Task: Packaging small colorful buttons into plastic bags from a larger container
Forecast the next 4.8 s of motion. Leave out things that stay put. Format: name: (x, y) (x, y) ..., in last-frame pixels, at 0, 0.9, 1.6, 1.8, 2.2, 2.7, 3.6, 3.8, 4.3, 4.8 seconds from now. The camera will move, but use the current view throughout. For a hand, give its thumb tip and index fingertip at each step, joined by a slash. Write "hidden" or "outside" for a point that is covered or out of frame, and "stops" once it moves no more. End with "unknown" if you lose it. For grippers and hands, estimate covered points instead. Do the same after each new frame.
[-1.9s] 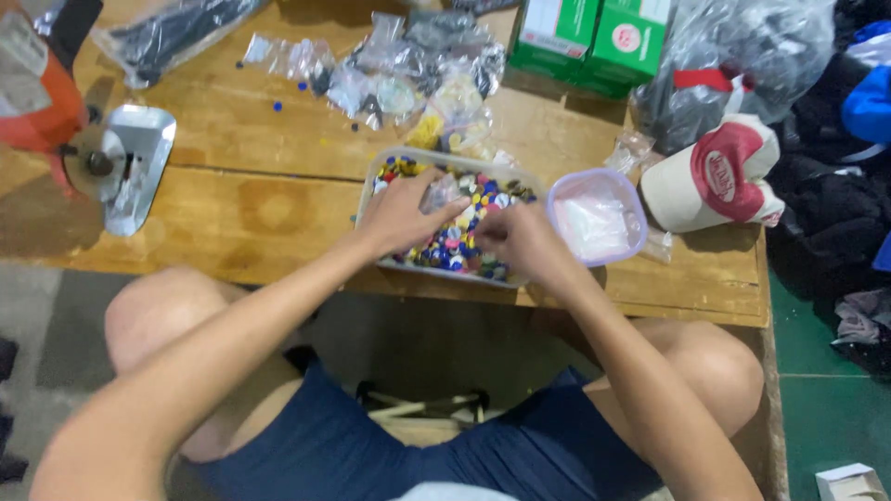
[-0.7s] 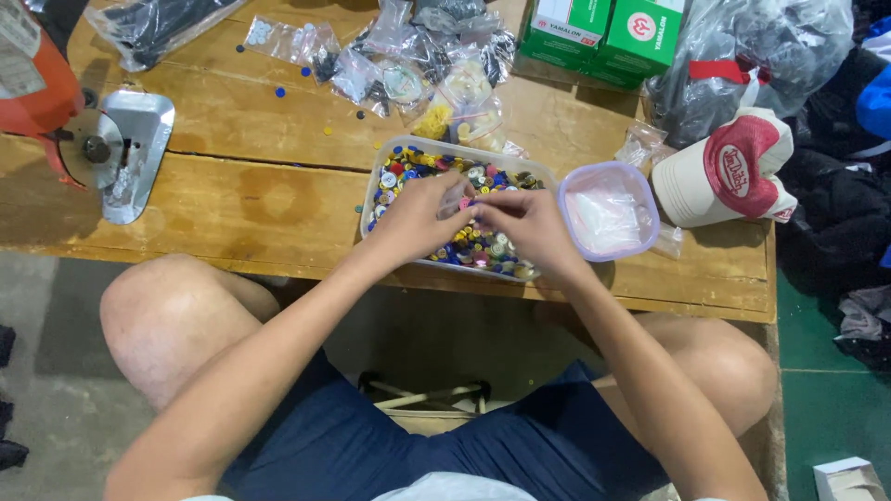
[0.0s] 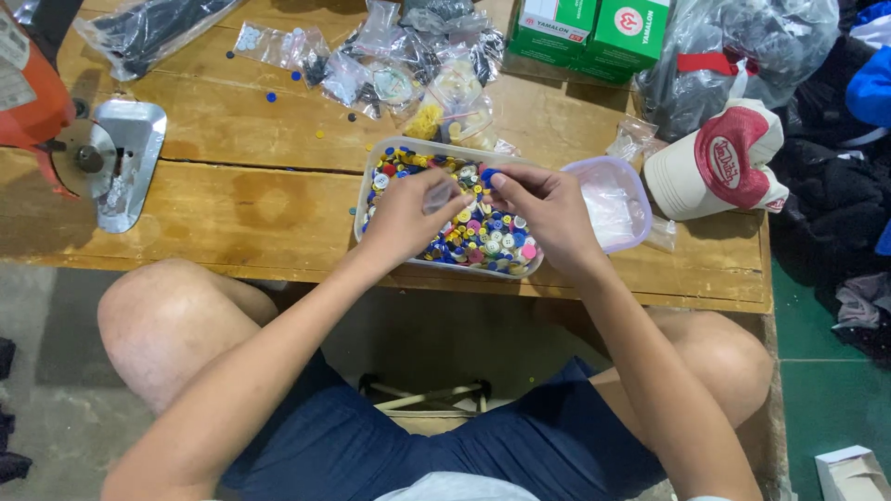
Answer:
small clear plastic bag: (439, 195) (438, 186) (468, 223) (458, 218) (453, 206) (457, 214) (440, 184) (436, 188) (442, 201) (445, 199)
blue button: hidden hidden hidden hidden hidden hidden (478, 188) (485, 183) (460, 200) (472, 185)
left hand: (466, 198)/(464, 197) (469, 190)/(458, 175) (463, 227)/(480, 206) (455, 220)/(467, 202) (446, 212)/(460, 184) (449, 223)/(460, 209) (466, 189)/(469, 175) (459, 186)/(465, 177) (455, 206)/(458, 201) (467, 209)/(467, 198)
right hand: (492, 177)/(489, 166) (493, 166)/(481, 155) (499, 222)/(494, 216) (499, 221)/(496, 215) (491, 233)/(489, 221) (489, 225)/(483, 215) (475, 197)/(477, 177) (482, 187)/(482, 167) (467, 208)/(457, 192) (475, 185)/(467, 164)

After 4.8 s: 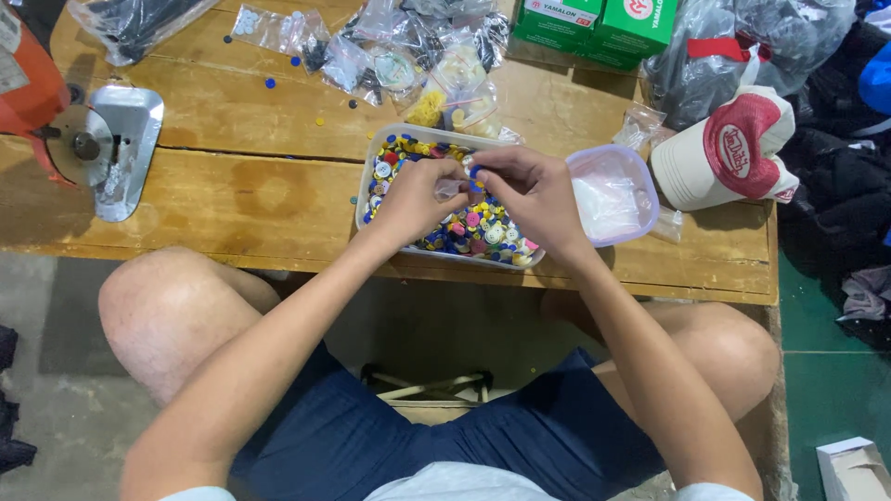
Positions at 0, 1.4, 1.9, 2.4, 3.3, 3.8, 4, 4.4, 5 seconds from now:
small clear plastic bag: (448, 188) (474, 179) (446, 166) (465, 201) (448, 176) (447, 177) (449, 182) (449, 182) (471, 220)
blue button: (476, 173) (458, 203) hidden hidden hidden hidden hidden hidden hidden
left hand: (470, 198)/(470, 187) (487, 217)/(489, 147) (456, 177)/(453, 141) (456, 201)/(473, 188) (471, 181)/(473, 172) (469, 184)/(470, 175) (469, 184)/(472, 177) (467, 178)/(478, 173) (465, 221)/(479, 215)
right hand: (479, 173)/(471, 151) (481, 175)/(493, 139) (507, 216)/(504, 201) (502, 207)/(494, 193) (479, 208)/(475, 188) (477, 202)/(472, 186) (482, 196)/(476, 182) (471, 191)/(466, 168) (499, 210)/(492, 199)

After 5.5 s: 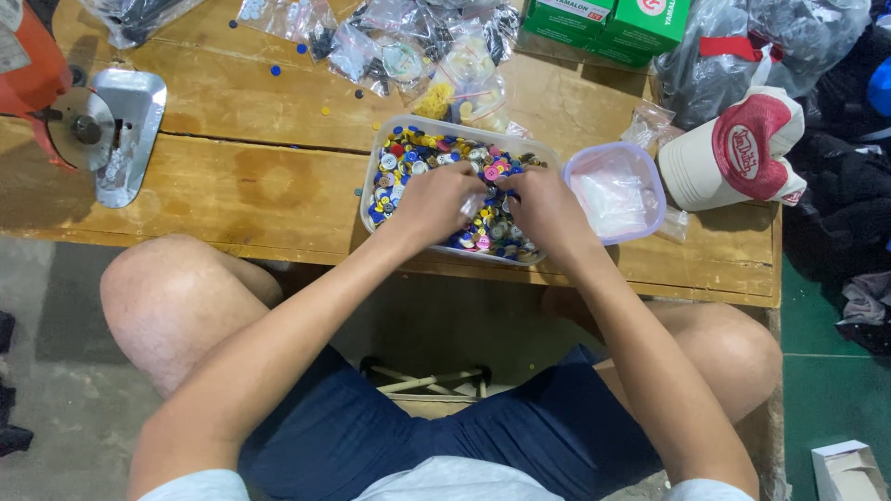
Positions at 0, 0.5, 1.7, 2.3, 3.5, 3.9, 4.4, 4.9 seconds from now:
small clear plastic bag: (472, 205) (455, 175) (453, 191) (456, 198) (448, 168) (448, 166) (457, 166) (454, 203)
handful of blue buttons: hidden hidden hidden hidden (479, 182) (479, 174) (517, 178) hidden
left hand: (473, 207)/(483, 200) (473, 183)/(476, 175) (448, 200)/(460, 183) (444, 207)/(461, 191) (465, 176)/(471, 163) (473, 177)/(474, 169) (485, 169)/(491, 161) (438, 205)/(458, 197)
right hand: (511, 200)/(499, 188) (501, 206)/(492, 195) (488, 211)/(481, 204) (495, 206)/(491, 206) (481, 185)/(477, 176) (473, 185)/(471, 170) (538, 147)/(508, 155) (483, 203)/(479, 196)

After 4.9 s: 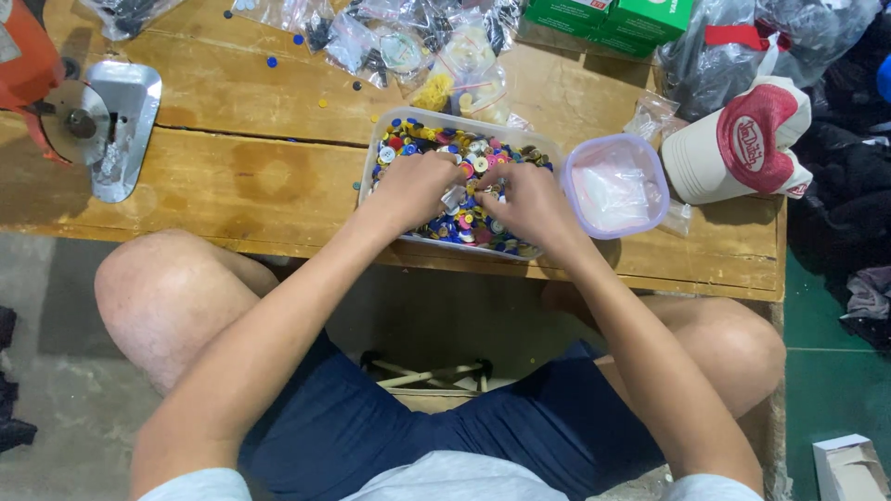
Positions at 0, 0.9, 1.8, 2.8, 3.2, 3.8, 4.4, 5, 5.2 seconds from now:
small clear plastic bag: (454, 196) (449, 165) (452, 154) hidden hidden (443, 152) (448, 160) (438, 187) (435, 194)
handful of blue buttons: hidden hidden hidden hidden hidden (476, 170) (488, 198) (506, 195) hidden
left hand: (437, 198)/(458, 190) (463, 177)/(471, 166) (479, 152)/(486, 150) (426, 210)/(430, 191) (423, 199)/(432, 187) (472, 169)/(475, 159) (477, 177)/(478, 166) (423, 207)/(431, 189) (422, 208)/(429, 189)
right hand: (483, 196)/(479, 188) (478, 182)/(474, 182) (498, 153)/(483, 167) (478, 169)/(469, 187) (477, 169)/(470, 186) (486, 162)/(479, 181) (483, 162)/(466, 178) (493, 174)/(475, 161) (484, 186)/(460, 190)

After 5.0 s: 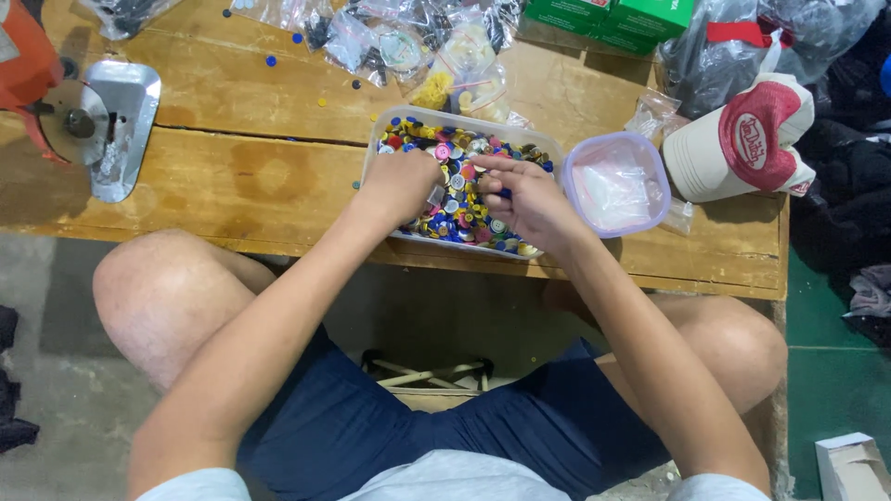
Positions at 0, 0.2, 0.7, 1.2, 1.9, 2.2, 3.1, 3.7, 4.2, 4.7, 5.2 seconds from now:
small clear plastic bag: (437, 186) (435, 193) (444, 211) (449, 213) (457, 222) (458, 221) (451, 171) (450, 164) (452, 167) (458, 171) (461, 164)
handful of blue buttons: (505, 193) hidden hidden hidden hidden hidden hidden (497, 186) (495, 185) (498, 189) (520, 173)
left hand: (423, 206)/(430, 188) (422, 207)/(429, 188) (442, 229)/(447, 204) (447, 228)/(449, 204) (449, 234)/(458, 213) (453, 234)/(458, 212) (471, 187)/(479, 180) (482, 181)/(488, 170) (480, 174)/(490, 169) (490, 182)/(495, 173) (492, 182)/(479, 137)
right hand: (493, 173)/(474, 160) (484, 184)/(459, 189) (473, 234)/(470, 225) (471, 227)/(464, 223) (475, 220)/(470, 217) (477, 221)/(475, 218) (491, 170)/(496, 185) (495, 148)/(484, 169) (489, 152)/(476, 172) (490, 153)/(477, 169) (512, 136)/(510, 167)

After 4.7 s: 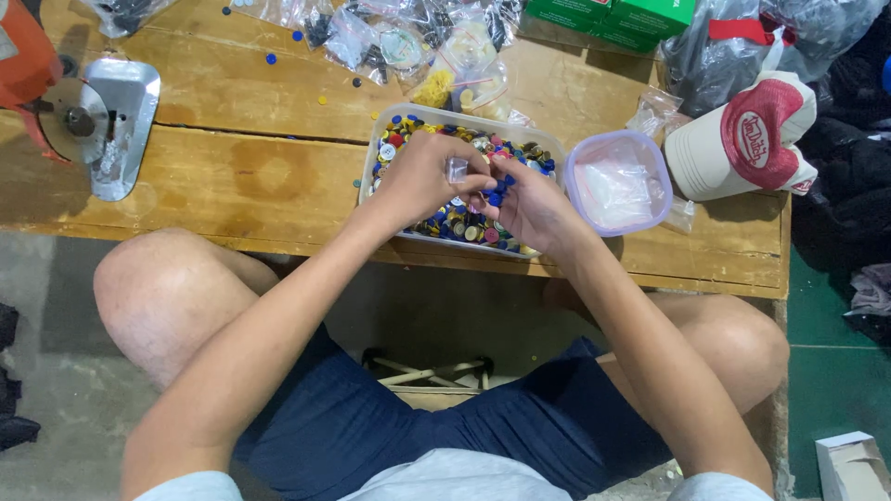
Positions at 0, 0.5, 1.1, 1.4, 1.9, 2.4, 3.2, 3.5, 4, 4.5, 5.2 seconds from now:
small clear plastic bag: (458, 170) (461, 162) (469, 170) (472, 173) (474, 185) (475, 171) (469, 140) (481, 165) (479, 166) (464, 147) (467, 188)
handful of blue buttons: (498, 188) (521, 171) (511, 171) (510, 169) (523, 172) (537, 175) (542, 159) (536, 166) (507, 174) (518, 171) (538, 166)
left hand: (490, 180)/(496, 172) (492, 181)/(479, 135) (493, 209)/(495, 144) (496, 208)/(495, 151) (491, 217)/(500, 147) (481, 208)/(470, 174) (489, 145)/(492, 126) (498, 182)/(499, 147) (492, 198)/(487, 150) (481, 153)/(487, 123) (491, 134)/(494, 185)
right hand: (490, 152)/(477, 167) (513, 134)/(510, 166) (505, 156)/(485, 143) (507, 159)/(484, 146) (481, 181)/(480, 173) (500, 180)/(524, 166) (547, 136)/(533, 126) (543, 132)/(529, 130) (508, 147)/(495, 144) (495, 145)/(495, 194) (490, 161)/(484, 143)

